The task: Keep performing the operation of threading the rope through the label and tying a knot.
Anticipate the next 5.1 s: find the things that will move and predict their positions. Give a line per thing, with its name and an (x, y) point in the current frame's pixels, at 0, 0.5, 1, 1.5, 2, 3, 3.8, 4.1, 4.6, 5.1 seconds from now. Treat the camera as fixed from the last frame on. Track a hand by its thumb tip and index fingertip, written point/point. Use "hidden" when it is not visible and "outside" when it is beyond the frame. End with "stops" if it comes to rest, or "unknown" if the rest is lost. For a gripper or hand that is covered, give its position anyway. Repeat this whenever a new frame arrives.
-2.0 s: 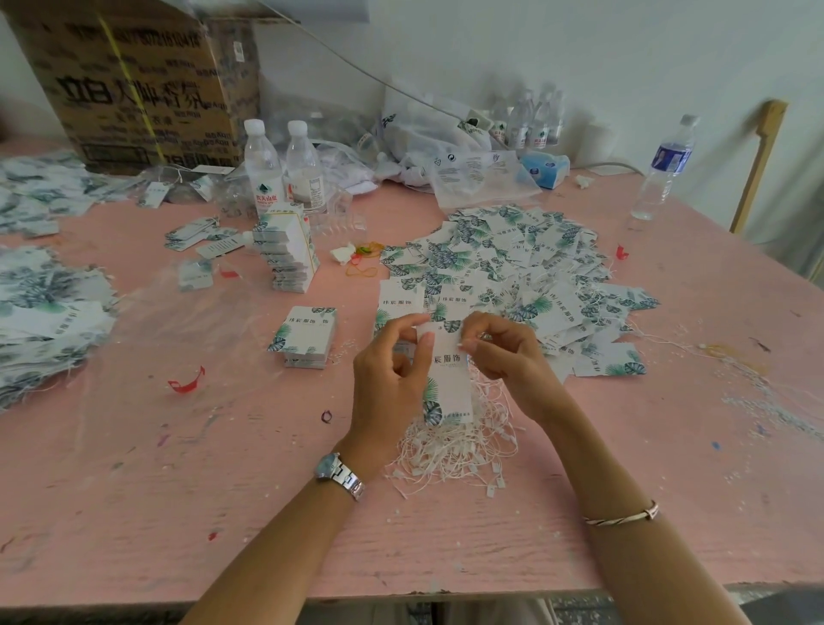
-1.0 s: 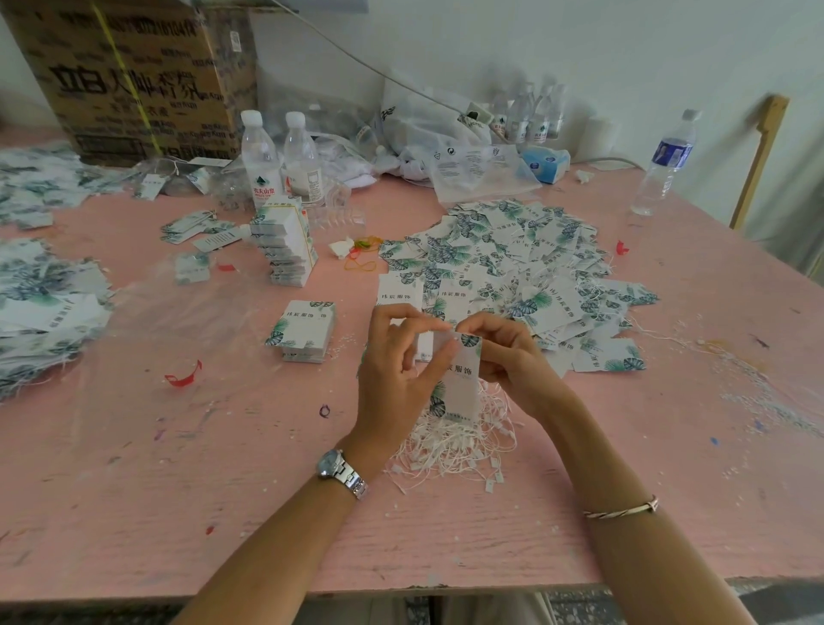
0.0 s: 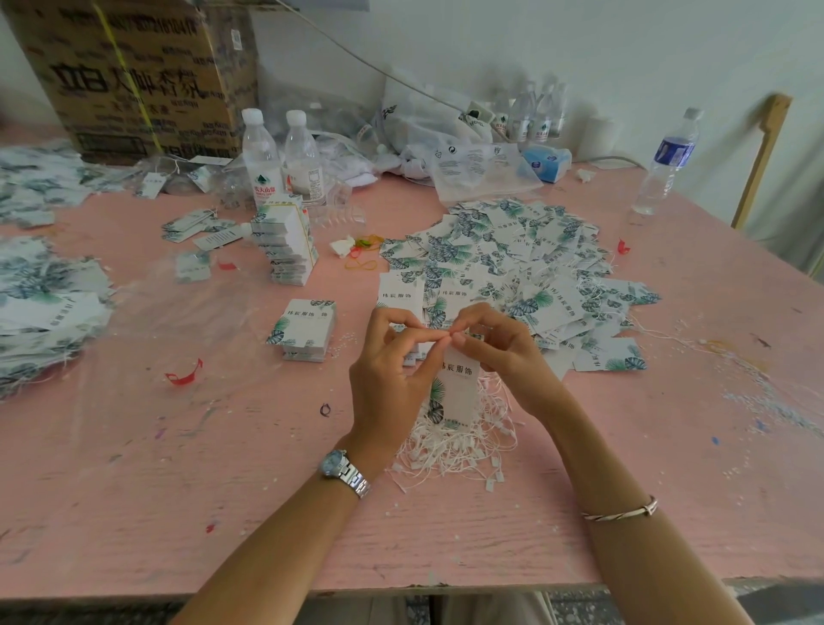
white leaf-print tag: (457, 383) (459, 381) (461, 380) (463, 380) (470, 373) (487, 377) (485, 380) (471, 380) (462, 384) (460, 388)
translucent leaf-print tag: (304, 322) (305, 322) (306, 321) (290, 297) (398, 288) (471, 342) (476, 356) (460, 370) (436, 371) (449, 378)
white tag string: (452, 334) (461, 331) (461, 326) hidden hidden hidden hidden (449, 321) (469, 323) (468, 329)
left hand: (446, 335)/(438, 329) (340, 287)/(328, 282) (289, 323)/(255, 337) (276, 296)/(269, 319) (387, 294)/(385, 297) (454, 345)/(441, 367) (478, 316)/(471, 312) (435, 323)/(435, 328) (407, 314)/(405, 316) (453, 330)/(449, 325)
right hand: (452, 331)/(449, 330) (460, 327)/(459, 334) (461, 327)/(463, 333) (464, 328)/(468, 336) (477, 313)/(479, 323) (503, 314)/(483, 314) (481, 326)/(475, 328) (474, 313)/(448, 317) (506, 316)/(508, 311) (486, 314)/(472, 306)

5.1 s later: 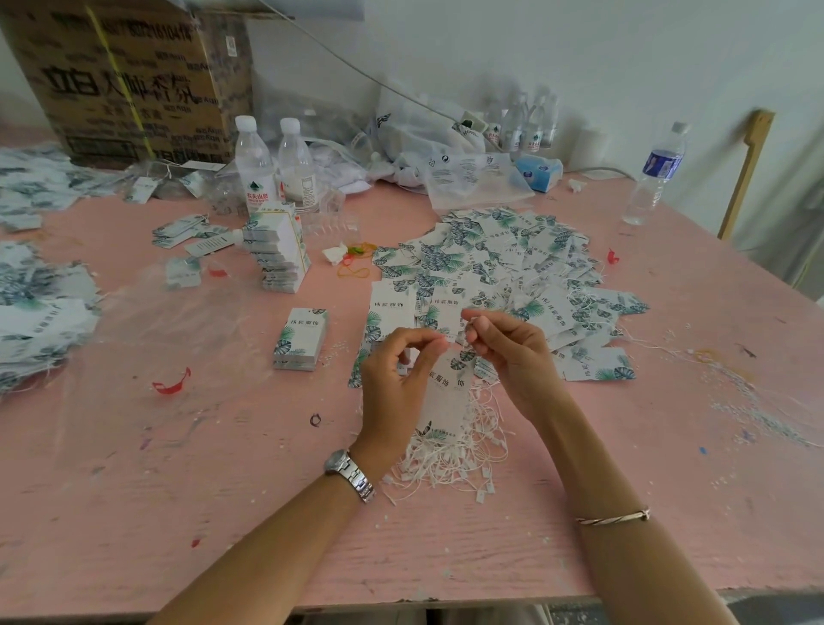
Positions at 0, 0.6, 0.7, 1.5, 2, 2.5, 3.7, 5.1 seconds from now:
white leaf-print tag: (451, 398) (449, 400) (449, 400) (450, 404) (449, 406) (448, 408) (478, 396) hidden
translucent leaf-print tag: (440, 389) (440, 393) (440, 394) (442, 397) (442, 402) (441, 404) (465, 378) hidden
white tag string: (460, 339) (451, 338) (452, 338) (453, 347) (455, 359) (454, 361) (489, 327) hidden
left hand: (444, 341)/(441, 335) (444, 344)/(441, 336) (444, 345)/(442, 338) (456, 351)/(450, 351) (458, 366)/(449, 365) (456, 370)/(445, 370) (465, 365)/(461, 337) (463, 379)/(451, 377)
right hand: (478, 324)/(463, 316) (457, 336)/(453, 334) (456, 336)/(454, 334) (453, 343)/(455, 349) (454, 357)/(454, 364) (453, 362)/(455, 367) (522, 306)/(525, 310) (545, 326)/(552, 312)

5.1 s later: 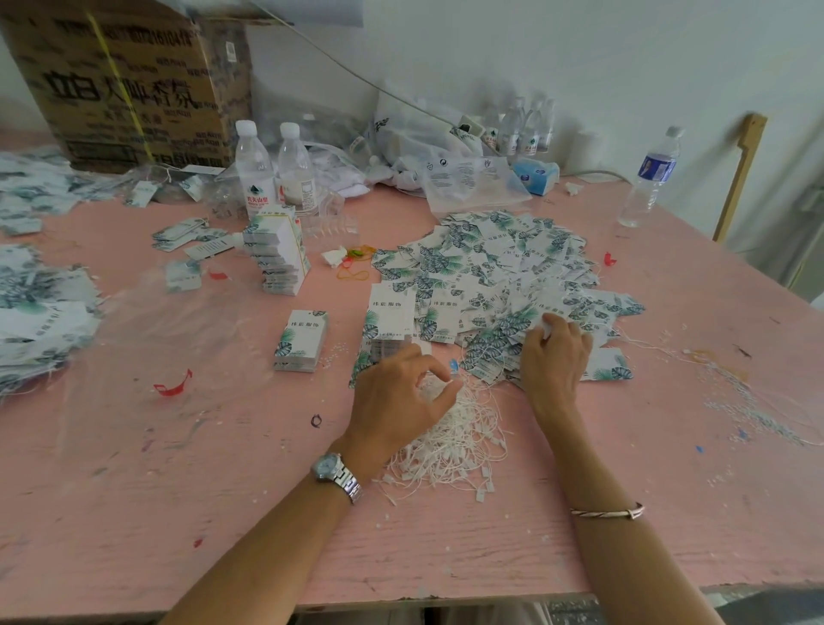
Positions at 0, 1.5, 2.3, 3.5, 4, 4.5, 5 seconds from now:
white leaf-print tag: (390, 312) (390, 312) (390, 312) (390, 312) (392, 309) (422, 319) (452, 354)
white tag string: hidden (472, 341) (504, 364) (454, 362) (456, 353) (475, 336) (467, 341)
left hand: (463, 379)/(450, 378) (449, 366)/(444, 370) (461, 391)/(452, 394) (448, 360)/(449, 354) (399, 338)/(387, 314) (416, 335)/(413, 349) (459, 358)/(444, 334)
right hand: (543, 327)/(550, 313) (486, 320)/(482, 339) (540, 300)/(539, 318) (456, 363)/(454, 366) (459, 355)/(462, 357) (478, 335)/(481, 334) (474, 339)/(472, 340)

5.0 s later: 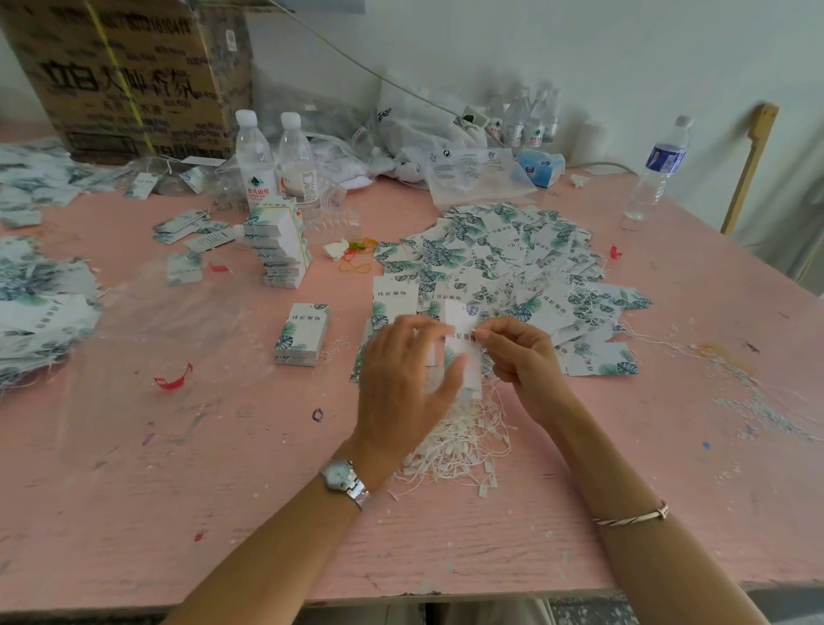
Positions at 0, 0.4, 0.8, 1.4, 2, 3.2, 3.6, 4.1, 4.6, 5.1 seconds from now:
white leaf-print tag: (456, 348) (452, 373) (458, 378) (454, 387) (451, 397) (458, 400) (457, 400) (455, 403) (458, 395) (465, 397)
translucent leaf-print tag: (303, 327) (303, 327) (303, 327) (303, 327) (303, 327) (303, 327) (307, 326) (300, 327) (382, 304) (448, 365)
white tag string: (471, 335) (457, 353) (462, 329) (458, 334) (459, 347) (462, 341) (460, 344) (456, 348) (463, 336) hidden
left hand: (463, 352)/(448, 328) (426, 334)/(417, 308) (437, 342)/(443, 319) (449, 348)/(449, 328) (453, 351)/(448, 346) (391, 306)/(386, 300) (311, 316)/(279, 313) (298, 319)/(271, 328) (373, 292)/(374, 300) (437, 351)/(426, 364)
right hand: (478, 333)/(476, 334) (458, 351)/(462, 353) (469, 341)/(469, 334) (464, 357)/(462, 345) (466, 360)/(458, 350) (462, 345)/(466, 352) (461, 347)/(462, 351) (457, 353)/(458, 359) (463, 341)/(468, 345) (471, 349)/(467, 335)

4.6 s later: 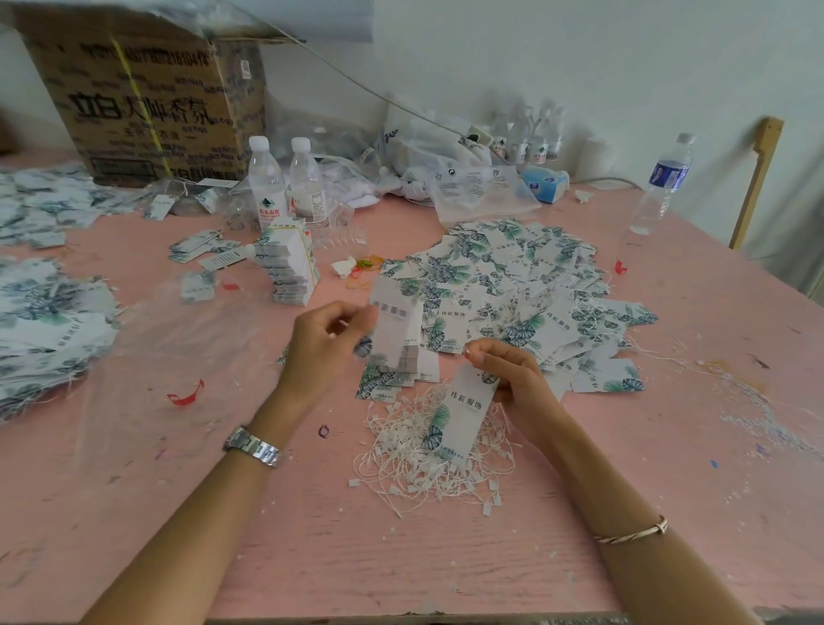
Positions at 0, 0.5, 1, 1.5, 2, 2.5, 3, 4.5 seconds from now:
translucent leaf-print tag: (386, 322) (452, 382) (451, 387) (453, 389) (452, 399) (451, 405) (449, 408) (439, 411)
white tag string: (466, 353) hidden hidden hidden hidden (452, 355) (463, 367) (449, 369)
left hand: (377, 311)/(379, 318) (441, 368)/(430, 381) (441, 374)/(431, 388) (439, 377)/(430, 393) (449, 373)/(436, 347) (438, 354)/(430, 359) (421, 352)/(421, 356) (444, 375)/(444, 374)
right hand: (466, 358)/(471, 362) (474, 365)/(470, 352) (467, 363)/(462, 356) (470, 368)/(463, 361) (467, 376)/(457, 367) (478, 347)/(462, 354) (494, 358)/(489, 357) (455, 371)/(447, 353)

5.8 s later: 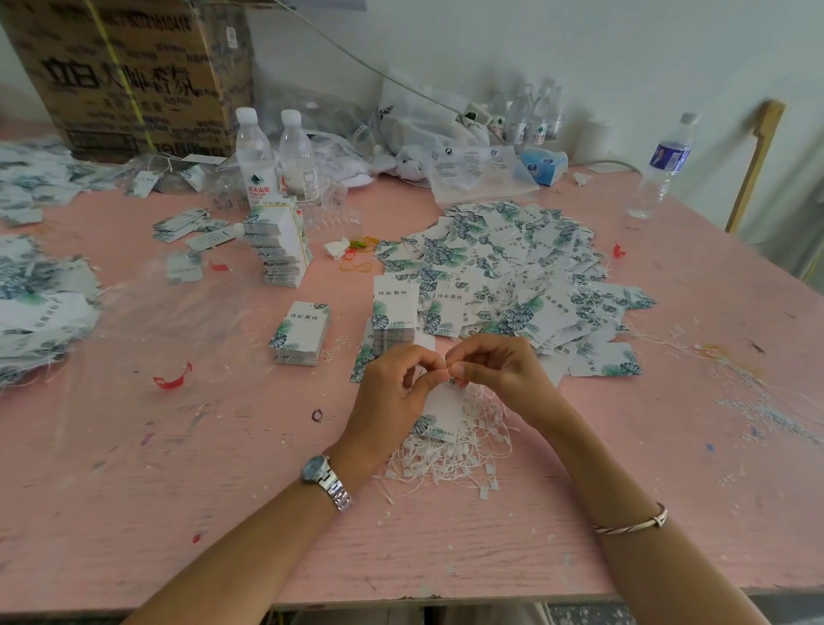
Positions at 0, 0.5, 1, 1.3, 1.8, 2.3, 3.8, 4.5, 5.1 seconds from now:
white leaf-print tag: (445, 407) (445, 409) (445, 410) (444, 409) (460, 404) (447, 361) hidden hidden hidden
translucent leaf-print tag: (438, 402) (437, 404) (437, 406) (437, 403) (452, 385) (434, 348) hidden hidden hidden
white tag string: (448, 370) (449, 375) (448, 375) (449, 357) (486, 328) hidden hidden hidden hidden
white tag string: hidden hidden hidden hidden hidden hidden (438, 354) (441, 348) (466, 333)
left hand: (445, 371)/(442, 369) (448, 375)/(443, 372) (447, 376)/(442, 373) (453, 362)/(447, 346) (448, 366)/(456, 340) (419, 336)/(409, 329) (434, 351)/(431, 354) (424, 341)/(427, 343) (434, 347)/(432, 357)
right hand: (450, 367)/(446, 362) (450, 372)/(445, 367) (450, 374)/(444, 366) (455, 353)/(450, 350) (508, 311)/(512, 309) (458, 337)/(450, 318) (441, 354)/(435, 344) (446, 359)/(450, 364) (503, 310)/(492, 319)

